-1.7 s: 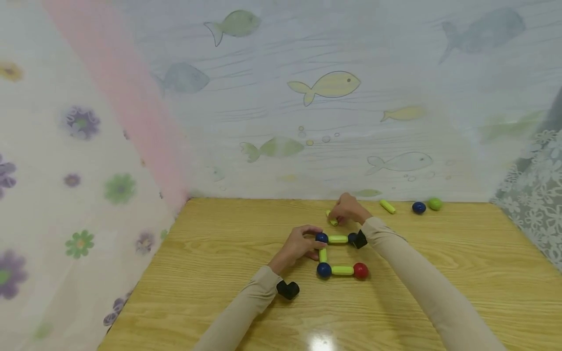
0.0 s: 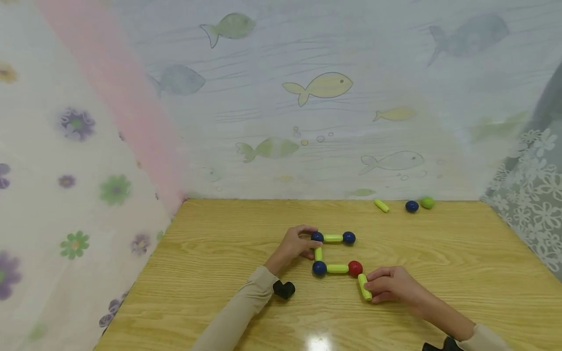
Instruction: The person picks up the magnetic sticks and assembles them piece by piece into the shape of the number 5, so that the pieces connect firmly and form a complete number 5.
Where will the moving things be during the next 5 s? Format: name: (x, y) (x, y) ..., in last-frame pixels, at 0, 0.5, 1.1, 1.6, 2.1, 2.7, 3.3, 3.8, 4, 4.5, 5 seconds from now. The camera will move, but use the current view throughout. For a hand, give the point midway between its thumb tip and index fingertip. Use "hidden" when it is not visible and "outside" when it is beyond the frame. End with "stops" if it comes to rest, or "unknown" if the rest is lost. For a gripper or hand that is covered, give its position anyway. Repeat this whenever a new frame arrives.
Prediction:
dark blue magnetic ball: (412, 207) (412, 207) (412, 207) (412, 207) (412, 207) (412, 206) (408, 214) (400, 245) (395, 261) (381, 294) (365, 311)
right hand: (362, 281) (357, 283) (356, 284) (360, 275) (379, 243) (401, 206) (401, 212) (395, 242) (390, 258) (376, 290) (357, 310)

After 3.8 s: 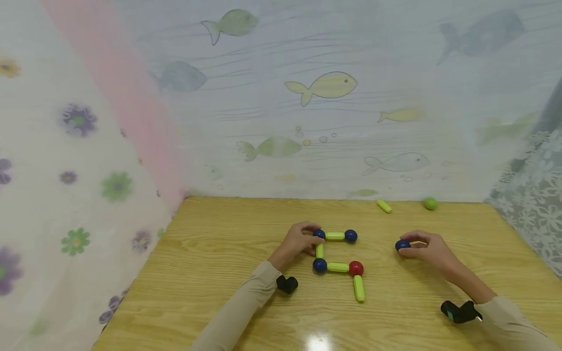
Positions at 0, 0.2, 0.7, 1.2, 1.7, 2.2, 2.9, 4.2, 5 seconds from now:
dark blue magnetic ball: (402, 247) (396, 263) (382, 295) (366, 313) (364, 309) stops
right hand: (397, 243) (392, 259) (376, 291) (357, 311) (352, 307) (349, 305) (352, 300) (351, 303) (368, 265)

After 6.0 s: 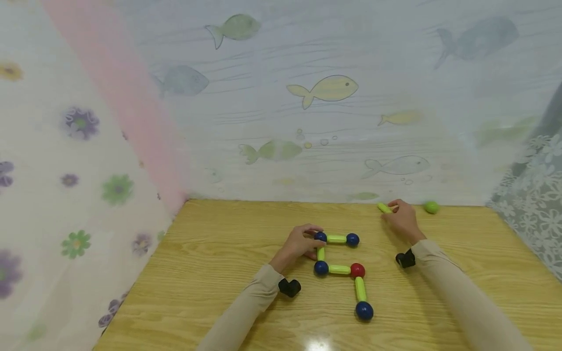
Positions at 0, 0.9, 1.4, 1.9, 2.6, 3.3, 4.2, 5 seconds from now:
yellow-green magnetic stick: (385, 209) (386, 228) (386, 250) (372, 274) (346, 292) (334, 305) (344, 307) (345, 308)
right hand: (383, 210) (385, 230) (385, 254) (372, 274) (348, 293) (334, 307) (338, 310) (340, 310)

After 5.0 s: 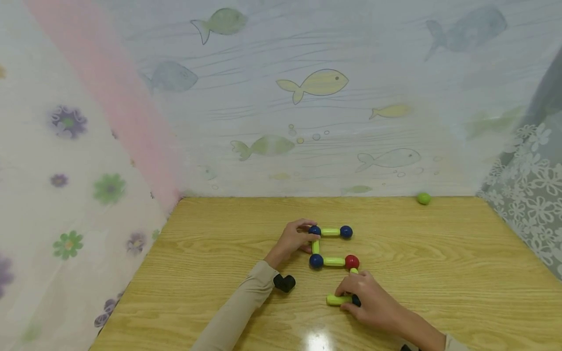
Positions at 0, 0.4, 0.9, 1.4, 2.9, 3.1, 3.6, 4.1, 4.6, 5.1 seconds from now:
green magnetic ball: (423, 198) (423, 198) (423, 198) (423, 198) (423, 198) (423, 198) (421, 199) (417, 206) (412, 218) (390, 237)
right hand: (334, 302) (334, 303) (335, 302) (335, 302) (407, 209) (416, 199) (416, 196) (413, 204) (408, 217) (386, 236)

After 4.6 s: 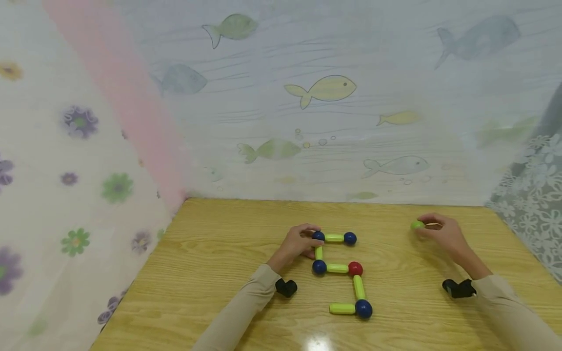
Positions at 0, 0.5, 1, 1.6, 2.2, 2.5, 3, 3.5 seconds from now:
green magnetic ball: (418, 226) (396, 245) (364, 268) (329, 294) (323, 305) stops
right hand: (414, 225) (391, 244) (360, 266) (323, 295) (318, 307) stops

